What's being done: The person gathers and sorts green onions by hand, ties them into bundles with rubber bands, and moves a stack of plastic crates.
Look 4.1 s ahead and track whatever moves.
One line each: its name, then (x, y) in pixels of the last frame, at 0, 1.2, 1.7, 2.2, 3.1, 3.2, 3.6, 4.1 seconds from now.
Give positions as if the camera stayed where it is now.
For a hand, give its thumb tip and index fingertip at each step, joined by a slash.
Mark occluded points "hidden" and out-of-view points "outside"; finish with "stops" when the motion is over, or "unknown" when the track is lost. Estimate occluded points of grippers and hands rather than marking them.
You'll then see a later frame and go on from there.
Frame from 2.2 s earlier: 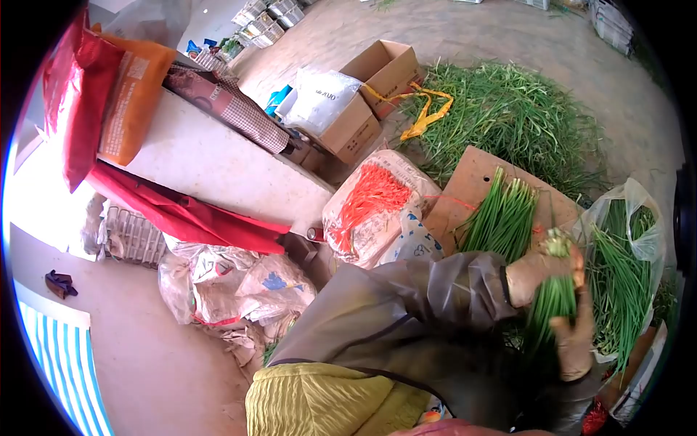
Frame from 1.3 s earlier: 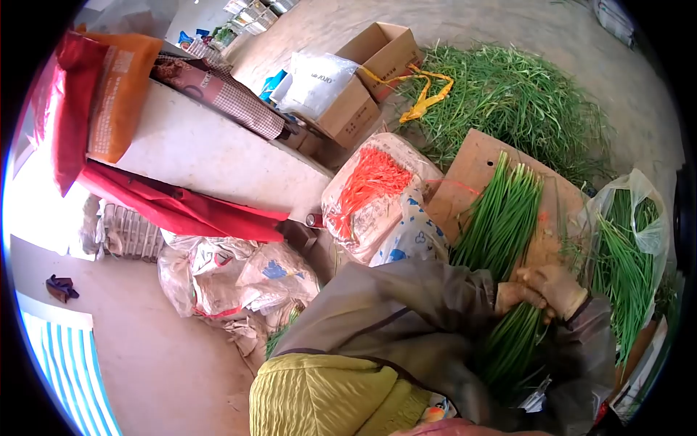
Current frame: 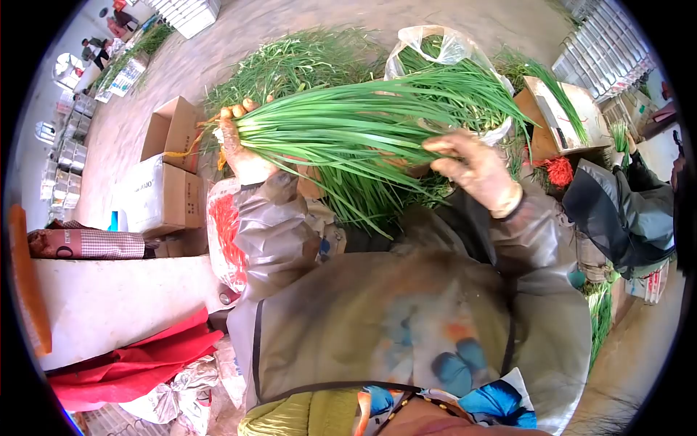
thick bunch of green onions: (343, 125) (396, 170) (388, 171) (383, 167) (411, 212) (370, 199) (352, 156) (342, 154)
left hand: (223, 123)/(227, 114) (443, 251)/(448, 248) (424, 246)/(431, 247) (433, 238)/(434, 238) (400, 181)/(399, 173) (346, 161)/(360, 161) (245, 158)/(252, 152) (308, 146)/(302, 147)
right hand: (438, 165)/(435, 148) (450, 169)/(449, 172) (504, 145)/(504, 144) (403, 166)/(396, 157) (402, 185)/(401, 144) (377, 232)/(384, 176) (348, 160)/(349, 134) (357, 129)/(364, 121)

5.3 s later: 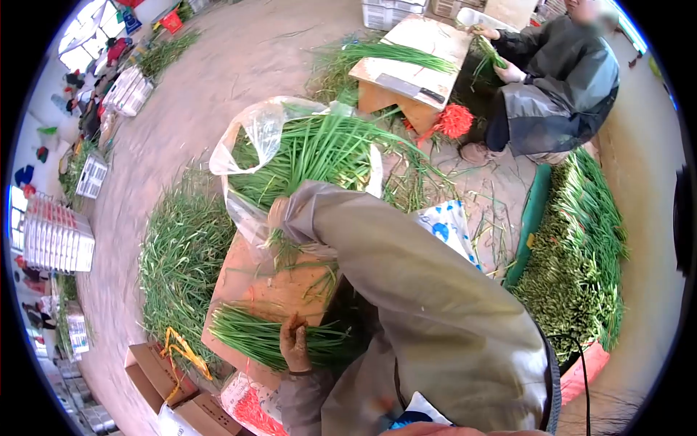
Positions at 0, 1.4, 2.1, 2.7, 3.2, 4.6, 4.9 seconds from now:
small loose bunch of green onions: hidden (337, 400) (336, 401) (345, 400) (328, 401) (346, 408) (343, 416)
left hand: (303, 328)/(293, 315) (342, 414)/(335, 391) (350, 412)/(349, 398) (360, 403)/(346, 390) (337, 412)/(337, 399) (321, 407)/(313, 389) (329, 415)/(318, 381)
right hand: (268, 217)/(268, 209) (341, 356)/(341, 351) (343, 361)/(328, 350) (320, 367)/(305, 358) (376, 250)/(366, 237) (327, 295)/(317, 282) (330, 317)/(328, 318)

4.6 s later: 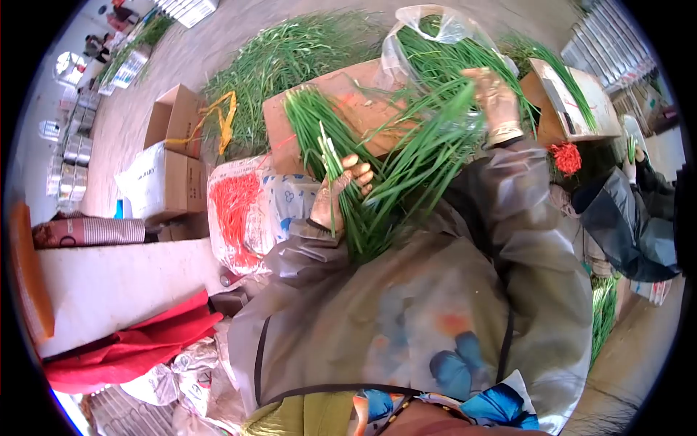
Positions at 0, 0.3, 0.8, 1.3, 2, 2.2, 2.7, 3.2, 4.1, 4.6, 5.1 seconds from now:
small loose bunch of green onions: (357, 202) (357, 196) (378, 193) (397, 183) (421, 180) (428, 166) (409, 158) (432, 167) (442, 128) (421, 71) (397, 150)
left hand: (347, 175)/(353, 161) (360, 172)/(373, 151) (377, 169)/(384, 167) (385, 178)/(391, 173) (393, 172)/(400, 167) (376, 161)/(385, 157) (399, 142)/(400, 145) (410, 162)/(425, 173) (438, 124)/(441, 131) (388, 101)/(361, 68) (405, 169)/(409, 159)
right hand: (477, 72)/(466, 74) (460, 90)/(450, 97) (382, 129)/(380, 125) (393, 129)/(388, 131) (429, 130)/(423, 130) (438, 119)/(431, 118) (415, 131)/(409, 110) (409, 148)/(403, 136) (430, 98)/(426, 99) (418, 56)/(419, 56) (412, 71)/(405, 72)

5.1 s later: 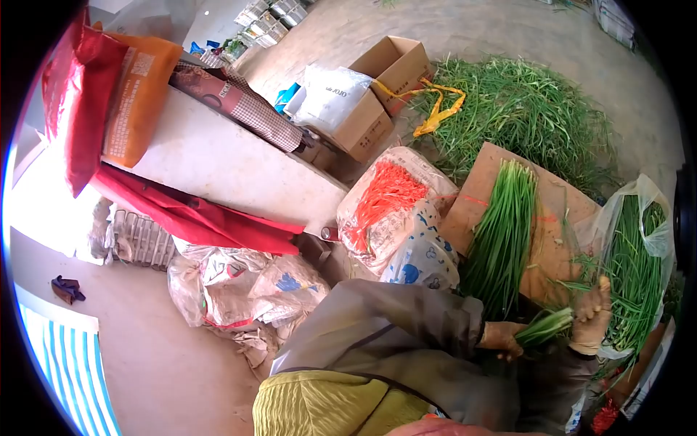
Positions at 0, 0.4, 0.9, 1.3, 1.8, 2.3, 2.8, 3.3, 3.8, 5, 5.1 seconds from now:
small loose bunch of green onions: (534, 332) (522, 262) (506, 229) hidden hidden hidden hidden hidden hidden hidden hidden
left hand: (521, 352)/(532, 343) (531, 266)/(540, 276) (483, 224)/(483, 212) (503, 223)/(498, 199) (528, 264)/(538, 250) (658, 293)/(661, 285) (642, 236)/(626, 231) (670, 285)/(666, 284) unknown
right hand: (607, 287)/(603, 281) (515, 303)/(543, 276) (509, 226)/(530, 213) (503, 230)/(510, 217) (574, 289)/(576, 285) (576, 339)/(572, 336) outside unknown

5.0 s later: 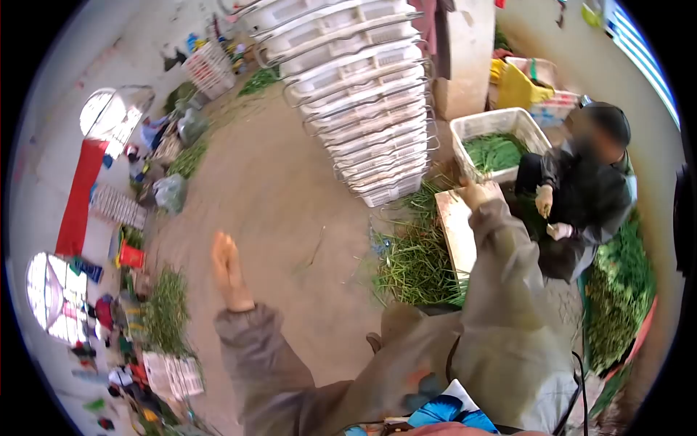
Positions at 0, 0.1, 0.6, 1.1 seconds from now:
stack of white plastic crates: (354, 98) (354, 98) (363, 37) (353, 45)
left hand: (234, 248)/(221, 235) (246, 164)/(230, 147) (313, 38)/(309, 21) (293, 50)/(289, 37)
right hand: (454, 192)/(459, 180) (441, 159)/(443, 149) (432, 89)/(431, 94) (407, 97)/(408, 105)

